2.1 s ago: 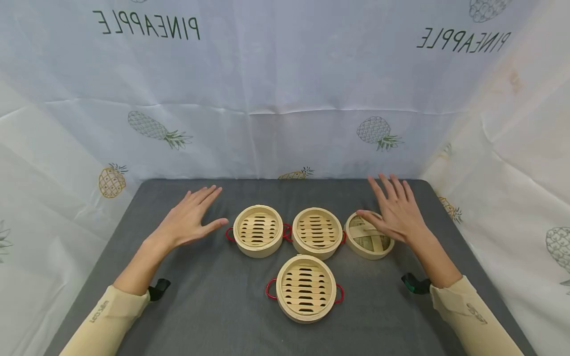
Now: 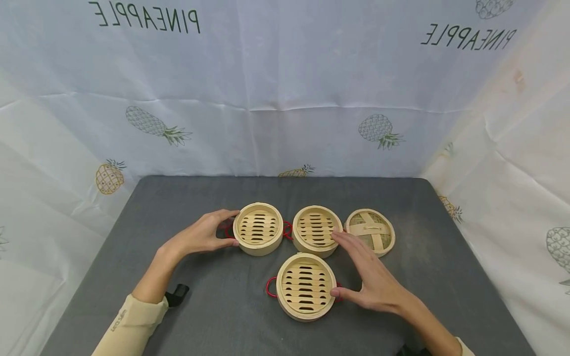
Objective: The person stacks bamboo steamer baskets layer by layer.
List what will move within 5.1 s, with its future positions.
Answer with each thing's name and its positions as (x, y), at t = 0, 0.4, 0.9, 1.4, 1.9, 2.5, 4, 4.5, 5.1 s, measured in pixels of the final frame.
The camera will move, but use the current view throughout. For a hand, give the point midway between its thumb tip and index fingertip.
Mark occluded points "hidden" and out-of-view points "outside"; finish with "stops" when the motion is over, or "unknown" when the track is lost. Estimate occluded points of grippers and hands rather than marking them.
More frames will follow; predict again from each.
bamboo steamer basket with red handles: (305, 287) (305, 287) (305, 287) (305, 287) (305, 286) (305, 286) (294, 254) (287, 242) (281, 234)
right hand: (331, 266) (328, 280) (321, 286) (316, 289) (314, 291) (309, 288) (299, 257) (293, 245) (286, 235)

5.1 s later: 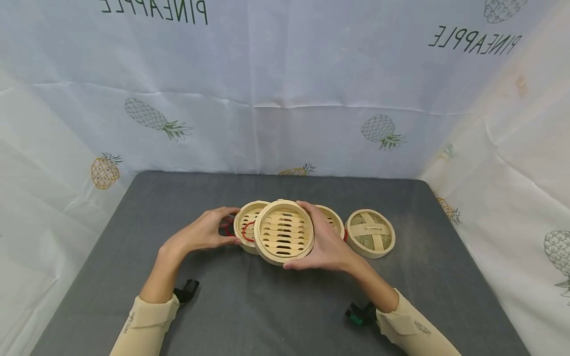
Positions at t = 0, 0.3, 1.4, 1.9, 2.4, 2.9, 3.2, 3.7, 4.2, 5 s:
bamboo steamer basket with red handles: (284, 232) (282, 227) (269, 216) (264, 216) (261, 216) stops
right hand: (290, 234) (288, 228) (274, 217) (269, 215) (265, 215) stops

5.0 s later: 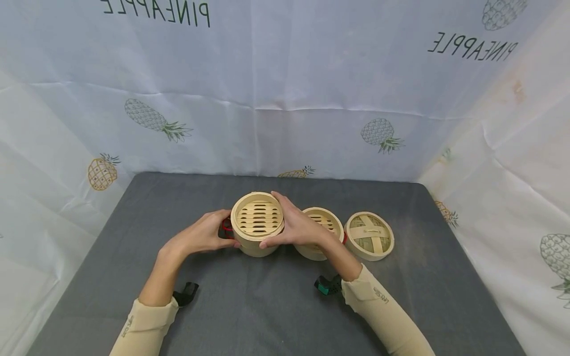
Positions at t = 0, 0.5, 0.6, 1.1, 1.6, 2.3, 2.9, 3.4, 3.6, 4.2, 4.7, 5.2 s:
bamboo steamer basket with red handles: (323, 223) (323, 223) (323, 223) (323, 223) (323, 223) (323, 223) (320, 225) (321, 224) (322, 224) (327, 224) (331, 218) (336, 212)
right hand: (264, 216) (270, 217) (274, 218) (306, 213) (323, 215) (321, 226) (318, 230) (318, 230) (318, 229) (324, 229) (330, 226) (335, 221)

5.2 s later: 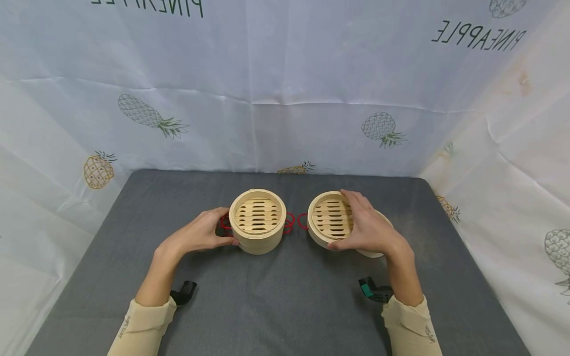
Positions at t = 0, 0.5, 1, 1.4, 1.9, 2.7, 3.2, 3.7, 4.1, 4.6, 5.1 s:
bamboo steamer basket with red handles: (332, 219) (331, 213) (330, 210) (325, 207) (317, 205) (298, 199) (289, 197) (281, 195) (272, 197) (264, 199) (257, 202)
right hand: (335, 219) (335, 214) (334, 211) (329, 207) (321, 206) (301, 198) (292, 197) (283, 194) (274, 196) (266, 198) (258, 201)

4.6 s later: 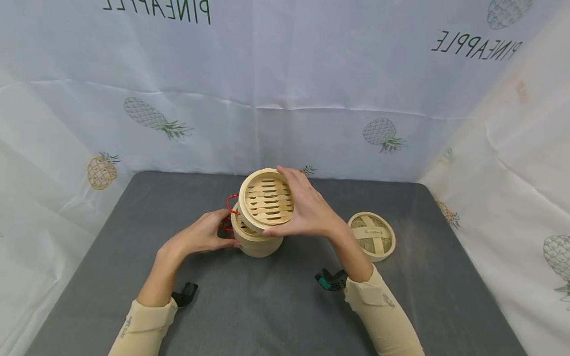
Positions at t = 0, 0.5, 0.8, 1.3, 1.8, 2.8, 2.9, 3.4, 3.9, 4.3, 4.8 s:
bamboo steamer basket with red handles: (267, 201) (260, 204) stops
right hand: (269, 200) (260, 202) (259, 203) (257, 204) (257, 204) (258, 203) (257, 204) (257, 204) (259, 203) (273, 204) (311, 212)

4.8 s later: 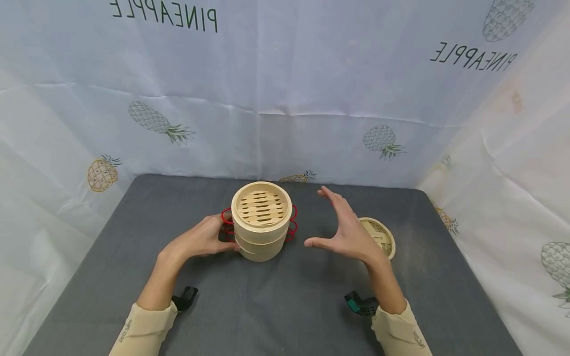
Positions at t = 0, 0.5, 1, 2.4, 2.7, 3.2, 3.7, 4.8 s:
woven bamboo steamer lid: (378, 237) (378, 237) (378, 237) (378, 237) (373, 234) (374, 233) (376, 235) (373, 225)
right hand: (313, 216) (332, 212) (359, 212) (371, 234) (370, 236) (371, 237) (372, 237) (373, 227)

